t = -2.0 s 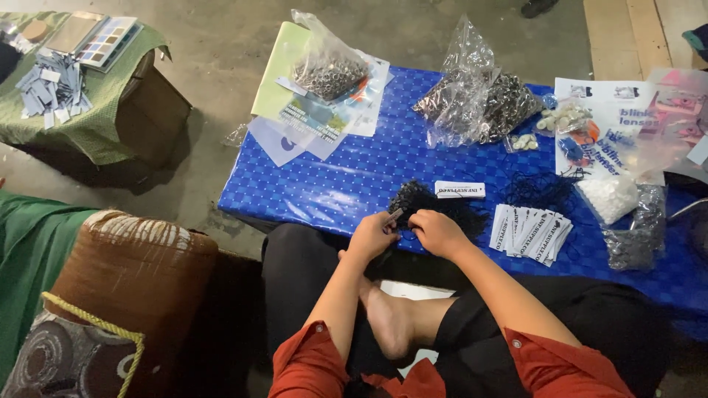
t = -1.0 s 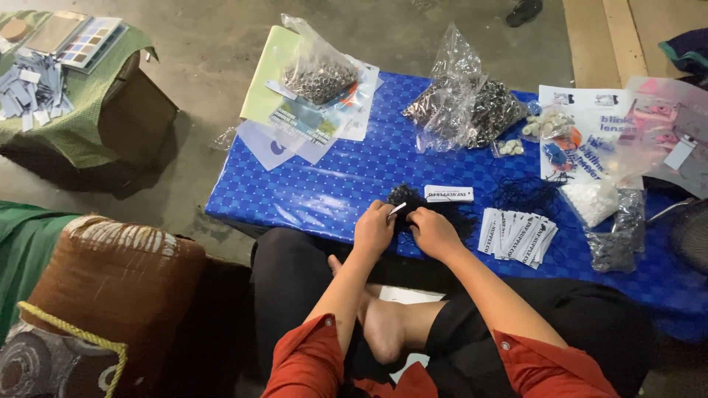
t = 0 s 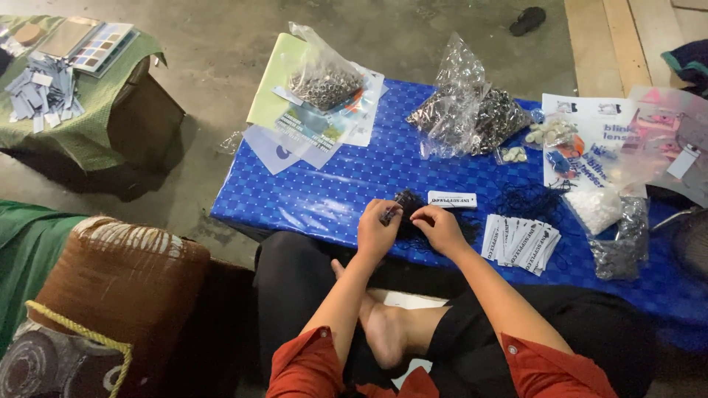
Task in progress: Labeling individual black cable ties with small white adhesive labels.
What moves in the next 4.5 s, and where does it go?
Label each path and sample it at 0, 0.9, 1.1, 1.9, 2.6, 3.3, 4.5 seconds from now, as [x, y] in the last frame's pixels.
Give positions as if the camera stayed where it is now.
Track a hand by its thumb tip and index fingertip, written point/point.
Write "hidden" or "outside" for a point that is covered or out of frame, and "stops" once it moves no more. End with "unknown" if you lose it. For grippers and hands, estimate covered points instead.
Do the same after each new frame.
white printed label tag: [388, 214] [394, 208] [401, 207] [412, 209] [413, 216] [416, 220] [494, 231]
thin black tie string: [407, 217] [446, 196] [443, 197] [427, 202] [426, 208] [461, 198] [531, 201]
left hand: [399, 212]/[399, 211] [410, 210]/[411, 210] [412, 209]/[411, 203] [415, 212]/[422, 208] [416, 217]/[420, 214] [410, 226]/[416, 216] [498, 260]/[501, 241]
right hand: [412, 219]/[412, 217] [481, 185]/[479, 179] [486, 176]/[485, 172] [419, 200]/[422, 202] [422, 214]/[426, 203] [502, 167]/[513, 167] [567, 167]/[572, 164]

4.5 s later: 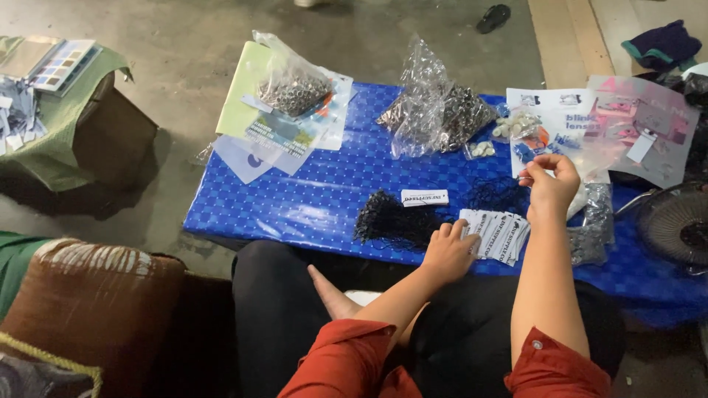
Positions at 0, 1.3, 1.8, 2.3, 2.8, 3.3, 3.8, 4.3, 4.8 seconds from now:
white printed label tag: hidden [422, 198] [422, 200] [420, 189] [360, 214] [348, 216] [353, 218] [347, 219] [342, 216]
left hand: [474, 258]/[476, 238] [373, 238]/[376, 221] [378, 240]/[380, 225] [365, 230]/[371, 221] [359, 228]/[357, 220] [348, 228]/[349, 218] [354, 230]/[355, 221] [349, 228]/[347, 219] [347, 225]/[343, 218]
right hand: [532, 163]/[536, 160] [441, 205]/[438, 192] [445, 203]/[443, 202] [438, 195]/[438, 192] [420, 203]/[415, 199] [426, 206]/[426, 205] [421, 212]/[419, 211] [392, 223]/[388, 217] [375, 242]/[374, 240]

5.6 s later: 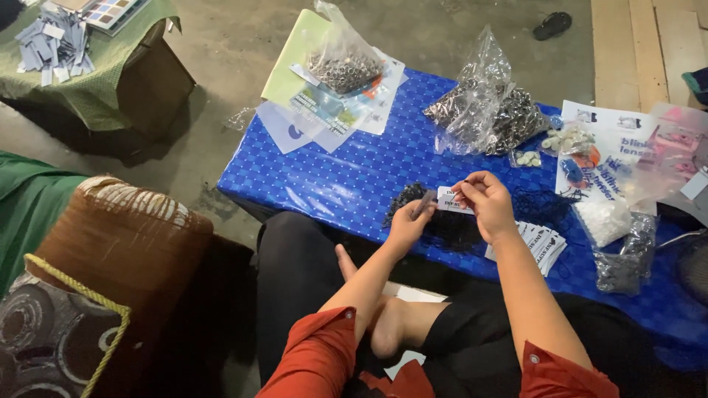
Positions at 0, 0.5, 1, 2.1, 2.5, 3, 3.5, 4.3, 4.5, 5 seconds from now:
white printed label tag: [423, 206] [439, 208] [432, 205] [450, 220] [455, 221] [455, 218] [445, 214] [489, 242] [506, 250] [516, 244]
thin black tie string: [447, 197] [481, 190] [464, 198] [467, 215] [467, 215] [464, 214] [473, 207] [548, 220] [564, 221] [559, 211]
left hand: [434, 206]/[434, 204] [453, 211]/[451, 216] [449, 203]/[451, 216] [460, 219]/[462, 230] [462, 223]/[462, 230] [460, 225]/[461, 226] [444, 217]/[448, 217] [484, 256]/[483, 250] [508, 261]/[516, 256] [515, 267]/[522, 248]
right hand: [463, 186]/[467, 182] [516, 168]/[521, 167] [479, 211]/[474, 203] [472, 216]/[473, 215] [471, 218]/[473, 221] [465, 217]/[463, 214] [503, 199]/[506, 197] [611, 194]/[617, 194] [631, 195]/[640, 194] [615, 193]/[620, 192]

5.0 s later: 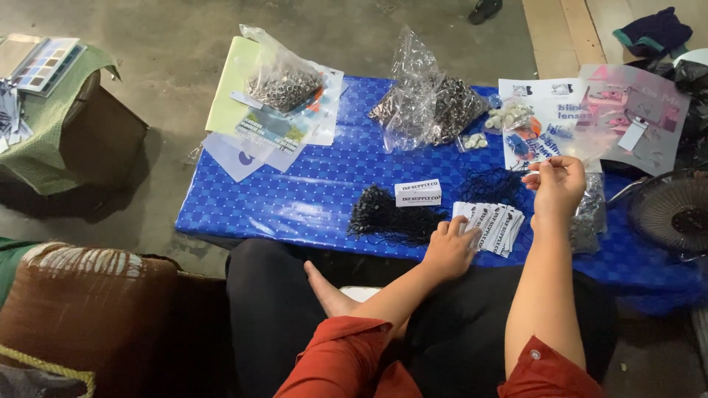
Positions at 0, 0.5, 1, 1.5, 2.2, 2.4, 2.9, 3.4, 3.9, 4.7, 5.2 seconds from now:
thin black tie string: [502, 188] [488, 185] hidden hidden hidden hidden hidden hidden hidden hidden hidden
left hand: [476, 250]/[479, 229] [438, 246]/[442, 226] [383, 245]/[384, 225] [370, 236]/[375, 222] [370, 239]/[377, 225] [370, 239]/[378, 225] [369, 237]/[376, 224] [370, 238]/[377, 225] [371, 238]/[377, 225] [368, 238]/[376, 225] [365, 235]/[373, 225]
right hand: [544, 163]/[548, 161] [500, 188]/[507, 179] [430, 206]/[425, 195] [433, 202]/[427, 189] [432, 202]/[425, 191] [435, 199]/[430, 194] [437, 197]/[432, 195] [434, 194]/[426, 178] [420, 201]/[412, 182] [421, 198]/[417, 182] [423, 194]/[418, 180]

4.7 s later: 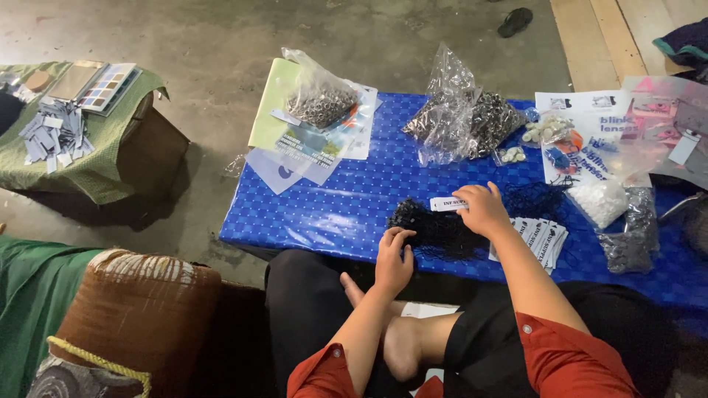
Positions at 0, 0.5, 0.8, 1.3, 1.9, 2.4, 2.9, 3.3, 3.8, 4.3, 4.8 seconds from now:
white printed label tag: hidden hidden hidden hidden hidden hidden [448, 204] [462, 191] [463, 191] [454, 197] [441, 198]
left hand: [407, 248]/[415, 236] [403, 246]/[411, 236] [401, 244]/[409, 236] [402, 245]/[410, 237] [402, 247]/[411, 238] [434, 210]/[431, 200] [434, 208]/[432, 197] [406, 202]/[406, 195] [411, 223]/[410, 220] [418, 211]/[417, 208] [396, 202]/[394, 199]
right hand: [457, 210]/[453, 194] [460, 205]/[454, 192] [460, 208]/[454, 195] [461, 210]/[452, 197] [459, 210]/[453, 196] [457, 209]/[452, 195] [454, 211]/[450, 195] [467, 200]/[462, 184] [465, 199]/[463, 183] [452, 196]/[451, 185] [441, 211]/[440, 196]

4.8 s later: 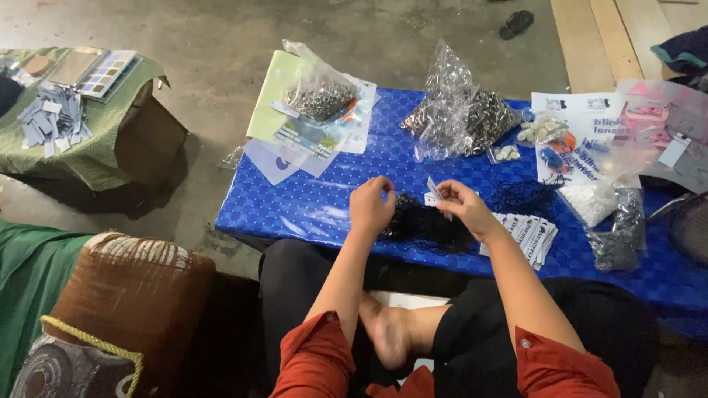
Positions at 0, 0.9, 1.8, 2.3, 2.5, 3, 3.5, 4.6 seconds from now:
white printed label tag: [436, 191] [475, 221] [418, 231] [432, 244] [427, 240] [407, 225] [428, 234] [427, 227]
thin black tie string: hidden hidden hidden hidden [441, 212] [485, 192] [440, 209] [437, 218]
left hand: [392, 194]/[391, 191] [434, 240]/[433, 226] [423, 225]/[422, 237] [438, 236]/[438, 243] [430, 231]/[433, 238] [404, 220]/[412, 217] [430, 230]/[435, 233] [427, 234]/[432, 237]
right hand: [436, 204]/[436, 189] [476, 235]/[476, 214] [440, 229]/[427, 223] [445, 222]/[437, 219] [445, 218]/[446, 221] [497, 188]/[495, 183] [440, 213]/[442, 202] [437, 220]/[436, 215]

